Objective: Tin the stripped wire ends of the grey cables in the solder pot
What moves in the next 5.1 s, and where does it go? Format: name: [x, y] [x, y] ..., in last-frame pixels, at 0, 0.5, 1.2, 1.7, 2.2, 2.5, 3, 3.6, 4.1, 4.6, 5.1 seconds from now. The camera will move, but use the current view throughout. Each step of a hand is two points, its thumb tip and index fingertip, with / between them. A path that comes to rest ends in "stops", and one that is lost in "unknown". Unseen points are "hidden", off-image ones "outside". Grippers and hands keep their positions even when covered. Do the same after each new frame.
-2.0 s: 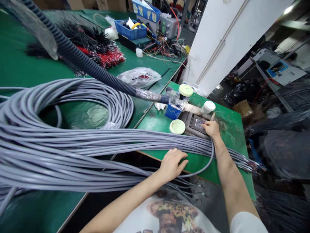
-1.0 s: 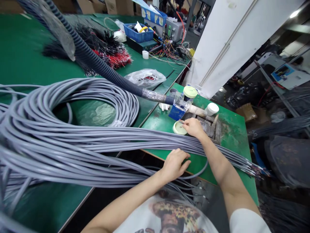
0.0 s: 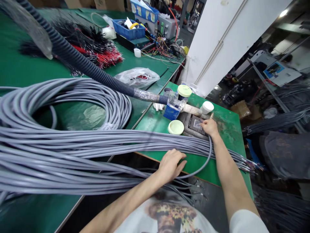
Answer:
grey cable with stripped end: [210, 153] [215, 153] [216, 178] [210, 179] [201, 166] [202, 174] [197, 176] [193, 172] [207, 183] [217, 176] [212, 175]
left hand: [185, 162]/[186, 159] [185, 161]/[186, 159] [203, 165]/[201, 153] [201, 157]/[199, 159] [194, 152]/[196, 155] [195, 157]/[198, 157] [198, 165]/[198, 168] [190, 156]/[192, 157] [190, 151]/[192, 151] [189, 149]/[190, 143] [186, 146]/[185, 149]
right hand: [201, 124]/[202, 128] [205, 124]/[208, 130] [207, 156]/[209, 164] [200, 162]/[200, 164] [199, 166]/[197, 166] [196, 162]/[195, 164] [199, 158]/[197, 153] [202, 151]/[200, 149] [196, 168]/[194, 164] [202, 162]/[200, 156] [199, 162]/[196, 156]

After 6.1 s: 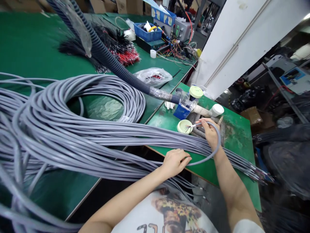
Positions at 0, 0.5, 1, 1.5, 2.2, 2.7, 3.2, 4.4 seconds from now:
grey cable with stripped end: [218, 137] [215, 136] [228, 139] [227, 136] [240, 160] [209, 175] [207, 172] [216, 185]
left hand: [190, 159]/[190, 159] [191, 159]/[190, 159] [189, 154]/[190, 156] [190, 154]/[190, 155] [194, 155]/[195, 156] [205, 160]/[201, 170] [205, 163]/[202, 172] [199, 162]/[201, 158]
right hand: [203, 121]/[199, 120] [200, 119]/[197, 119] [222, 119]/[218, 118] [223, 121]/[220, 121] [227, 141]/[222, 136] [212, 173]/[210, 163] [202, 173]/[199, 172] [213, 187]/[210, 188]

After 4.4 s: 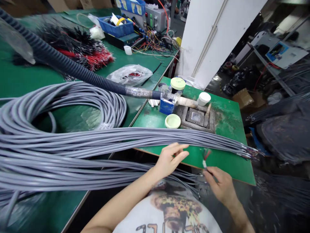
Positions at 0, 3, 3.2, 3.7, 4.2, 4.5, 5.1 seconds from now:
grey cable with stripped end: hidden hidden [209, 151] [212, 159] [202, 170] [194, 169] [193, 164]
bundle of grey cables: [114, 177] [137, 175] [112, 176] stops
left hand: [187, 153]/[190, 149] [182, 200]/[189, 188] [194, 190]/[199, 183] [201, 160]/[199, 161] [199, 167]/[200, 163] [193, 161]/[191, 163] [189, 149]/[186, 151]
right hand: [206, 174]/[204, 175] [210, 194]/[208, 190] [205, 213]/[202, 222] [220, 165]/[212, 158] [202, 176]/[195, 169] [193, 174]/[188, 171] [192, 166]/[189, 171]

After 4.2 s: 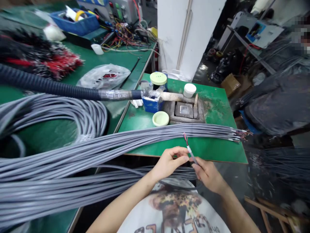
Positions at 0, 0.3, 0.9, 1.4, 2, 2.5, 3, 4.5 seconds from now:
grey cable with stripped end: [195, 160] [187, 161] [184, 157] [184, 156] [182, 156] [192, 173] [188, 164] [196, 135]
left hand: [190, 158]/[191, 154] [183, 154]/[183, 156] [177, 143]/[176, 145] [175, 146]/[176, 147] [175, 144]/[173, 145] [181, 159]/[183, 157] [182, 151]/[181, 152] [166, 146]/[169, 145]
right hand: [195, 166]/[189, 161] [186, 166]/[182, 164] [184, 158]/[183, 164] [181, 157]/[180, 160] [180, 157]/[180, 160] [184, 152]/[175, 152] [186, 152]/[186, 153] [167, 111]/[172, 115]

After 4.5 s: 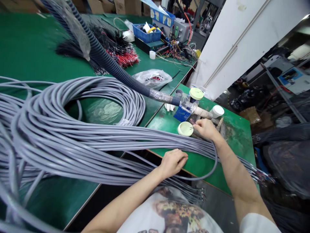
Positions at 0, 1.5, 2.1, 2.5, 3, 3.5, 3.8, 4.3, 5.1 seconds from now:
grey cable with stripped end: [216, 159] [216, 159] [212, 156] [226, 156] [223, 156] [223, 161] [211, 172] [209, 179] [203, 180]
left hand: [186, 158]/[188, 159] [187, 159]/[188, 159] [186, 159]/[188, 159] [186, 159]/[188, 159] [186, 159]/[187, 159] [189, 159]/[190, 159] [202, 151]/[200, 146] [202, 156]/[204, 156] [201, 166]/[201, 168]
right hand: [195, 125]/[198, 130] [195, 126]/[199, 131] [192, 125]/[195, 129] [215, 127]/[218, 133] [213, 129]/[214, 133] [213, 132]/[215, 140] [203, 146]/[204, 154] [206, 160]/[201, 153] [205, 161]/[201, 162]

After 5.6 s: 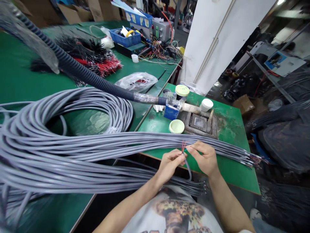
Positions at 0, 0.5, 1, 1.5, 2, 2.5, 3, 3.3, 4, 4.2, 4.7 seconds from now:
grey cable with stripped end: [189, 171] [188, 174] [188, 175] [188, 175] [191, 179] [191, 178] [189, 172] [189, 174] [189, 178] stops
left hand: [186, 156]/[186, 161] [184, 157]/[187, 159] [186, 160]/[188, 162] [186, 162]/[188, 165] [189, 166]/[190, 168] [189, 165]/[190, 168] [188, 164]/[189, 163] [189, 165]/[189, 167] [187, 165]/[188, 167] [187, 167]/[188, 171] [185, 165]/[187, 166]
right hand: [189, 148]/[185, 154] [191, 150]/[188, 150] [186, 149]/[186, 152] [189, 157]/[187, 160] [190, 152]/[188, 155] [188, 153]/[187, 154] [191, 150]/[191, 153] [205, 142]/[206, 147] [189, 150]/[187, 152] [189, 151]/[187, 152] [191, 150]/[190, 151]

